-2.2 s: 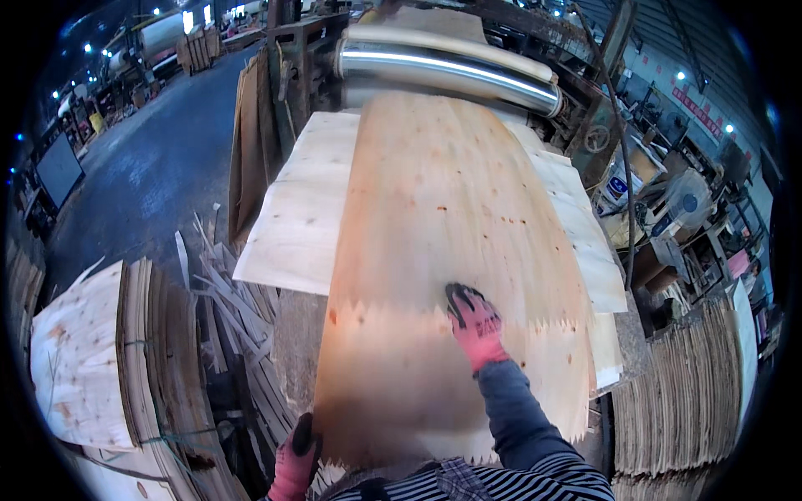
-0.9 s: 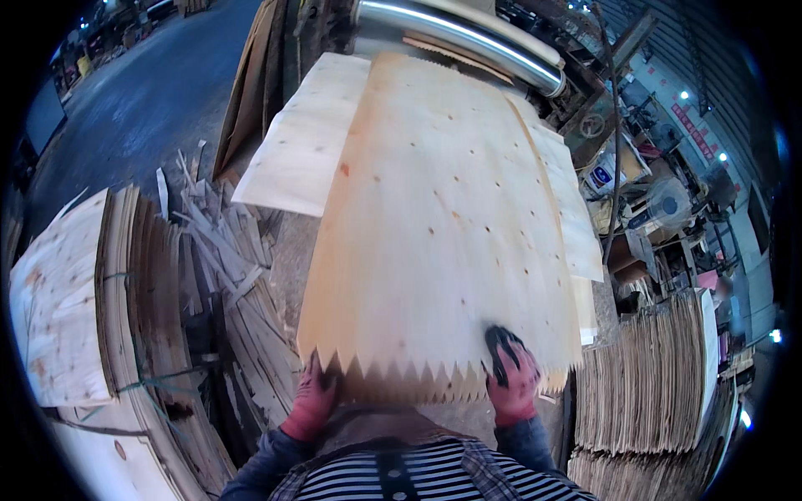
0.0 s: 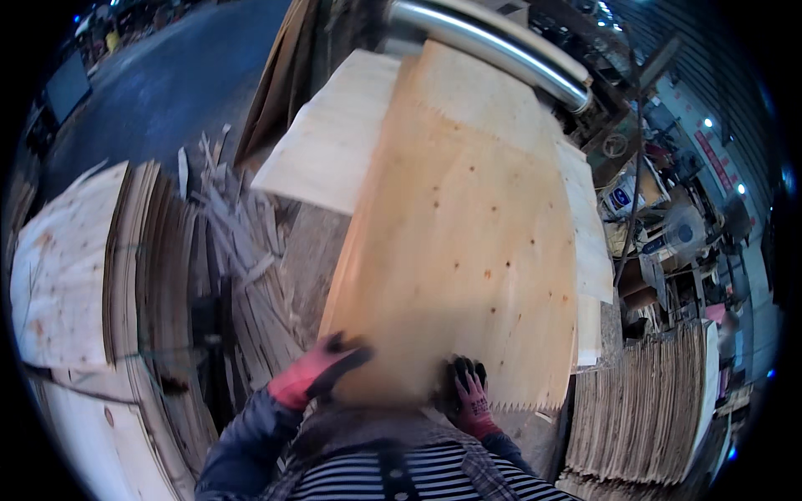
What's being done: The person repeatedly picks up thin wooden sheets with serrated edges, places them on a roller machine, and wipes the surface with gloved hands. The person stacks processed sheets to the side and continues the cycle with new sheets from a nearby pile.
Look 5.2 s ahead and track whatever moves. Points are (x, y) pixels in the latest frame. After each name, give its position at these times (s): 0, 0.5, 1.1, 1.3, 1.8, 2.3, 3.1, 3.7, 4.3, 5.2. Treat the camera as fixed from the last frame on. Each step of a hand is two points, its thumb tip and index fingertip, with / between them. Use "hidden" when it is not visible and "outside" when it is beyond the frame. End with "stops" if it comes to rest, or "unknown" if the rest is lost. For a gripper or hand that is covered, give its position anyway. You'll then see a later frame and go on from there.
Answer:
serrated wooden veneer sheet: (482, 98) (476, 81) hidden hidden hidden hidden hidden hidden hidden hidden
serrated orange-tan veneer sheet: (464, 250) (433, 277) (489, 129) (491, 120) (481, 81) (481, 81) hidden hidden hidden hidden
serrated pale pink veneer sheet: hidden hidden (461, 265) (461, 265) (484, 267) (473, 193) (472, 96) (470, 68) hidden hidden
serrated pale veneer sheet: hidden hidden hidden hidden (381, 279) (381, 279) (452, 237) (427, 265) (491, 121) (498, 82)
serrated yellow-streaked veneer sheet: hidden hidden hidden hidden hidden hidden hidden hidden (431, 302) (480, 254)
left hand: (366, 358)/(369, 338) (347, 375)/(358, 343) (336, 360)/(323, 335) (327, 355)/(318, 334) (434, 377)/(441, 347) (333, 357)/(318, 332) (338, 344)/(337, 330) (351, 362)/(347, 332) (323, 354)/(312, 328) (370, 328)/(361, 288)
right hand: (444, 399)/(458, 369) (497, 431)/(513, 409) (481, 227)/(489, 208) (459, 235)/(471, 210) (465, 425)/(482, 399) (493, 355)/(505, 330) (450, 363)/(457, 338) (499, 424)/(514, 400) (469, 230)/(477, 211) (457, 422)/(469, 400)

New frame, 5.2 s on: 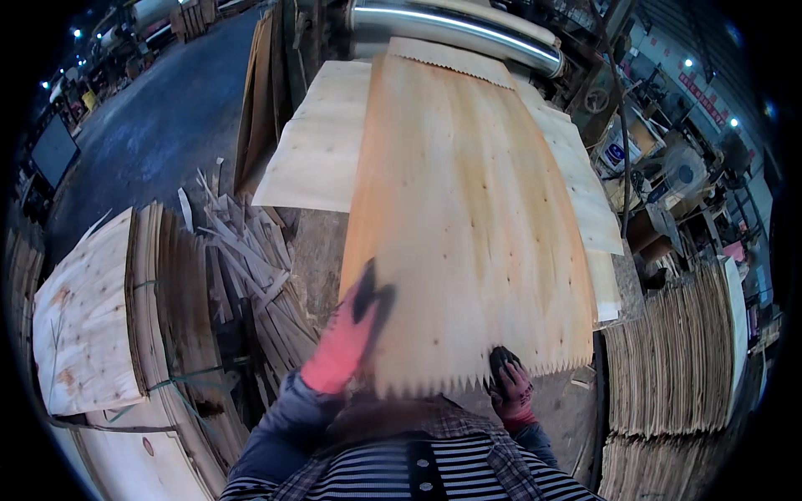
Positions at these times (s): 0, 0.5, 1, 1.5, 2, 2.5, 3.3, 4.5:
serrated yellow-streaked veneer sheet: (470, 219) (477, 201) (489, 145) (481, 78) (426, 63) hidden hidden hidden
serrated pale veneer sheet: hidden hidden (448, 341) (448, 341) (494, 206) (459, 173) (456, 76) hidden
serrated orange-pink veneer sheet: hidden hidden hidden hidden (374, 232) (374, 232) (455, 203) (456, 92)
left hand: (380, 306)/(367, 271) (358, 309)/(359, 285) (342, 327)/(355, 325) (350, 321)/(350, 326) (445, 353)/(435, 313) (353, 354)/(334, 333) (360, 332)/(360, 317) (333, 342)/(323, 328)
right hand: (486, 394)/(494, 370) (471, 391)/(474, 362) (465, 252)/(482, 233) (450, 191)/(460, 173) (482, 395)/(493, 367) (504, 318)/(511, 293) (465, 353)/(471, 324) (456, 207)/(461, 187)

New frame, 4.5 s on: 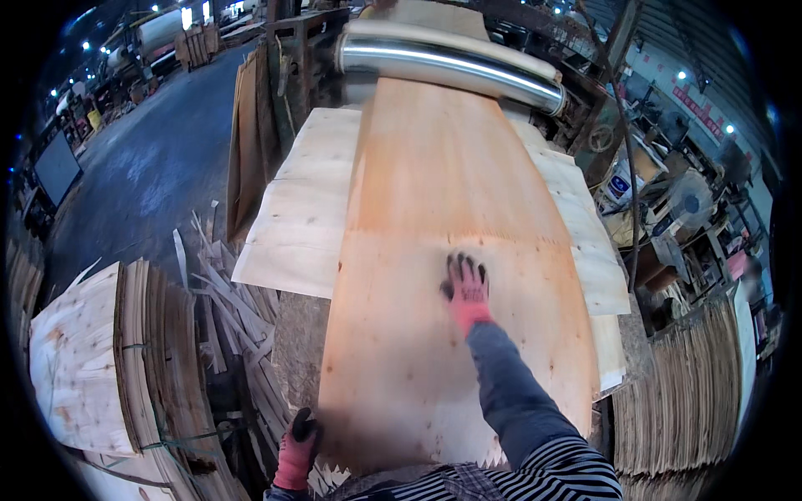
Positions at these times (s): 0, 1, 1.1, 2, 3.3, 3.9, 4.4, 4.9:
serrated orange-pink veneer sheet: (445, 160) (413, 99) hidden hidden hidden hidden hidden hidden
serrated knotty veneer sheet: (439, 344) (446, 278) (447, 243) hidden hidden hidden hidden hidden
serrated pale veneer sheet: hidden (409, 460) (409, 460) (433, 383) (511, 169) (466, 135) hidden hidden
serrated red-streaked veneer sheet: hidden hidden hidden hidden (477, 331) (485, 328) (474, 265) (474, 174)
left hand: (317, 428)/(308, 412) (367, 436)/(337, 405) (361, 431)/(330, 402) (339, 397)/(332, 386) (326, 392)/(315, 371) (417, 401)/(395, 373) (340, 423)/(319, 395) (353, 430)/(326, 404)
right hand: (449, 284)/(454, 261) (492, 431)/(497, 414) (485, 391)/(490, 370) outside (455, 285)/(459, 263) (459, 483)/(477, 454) (491, 406)/(495, 383) (467, 265)/(477, 241)

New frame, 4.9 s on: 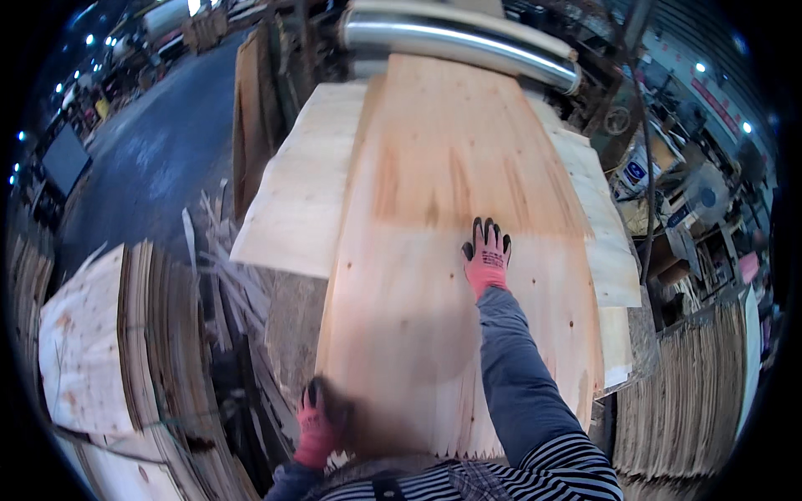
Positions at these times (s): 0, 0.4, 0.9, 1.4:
serrated red-streaked veneer sheet: (470, 148) (383, 161) (383, 161) hidden
serrated pale streaked veneer sheet: (439, 332) (448, 293) (486, 305) (460, 198)
left hand: (345, 414)/(318, 386) (349, 399)/(324, 373) (386, 424)/(383, 386) (342, 408)/(314, 379)
right hand: (469, 246)/(480, 221) (465, 415)/(481, 384) (469, 459)/(490, 438) (478, 336)/(483, 311)

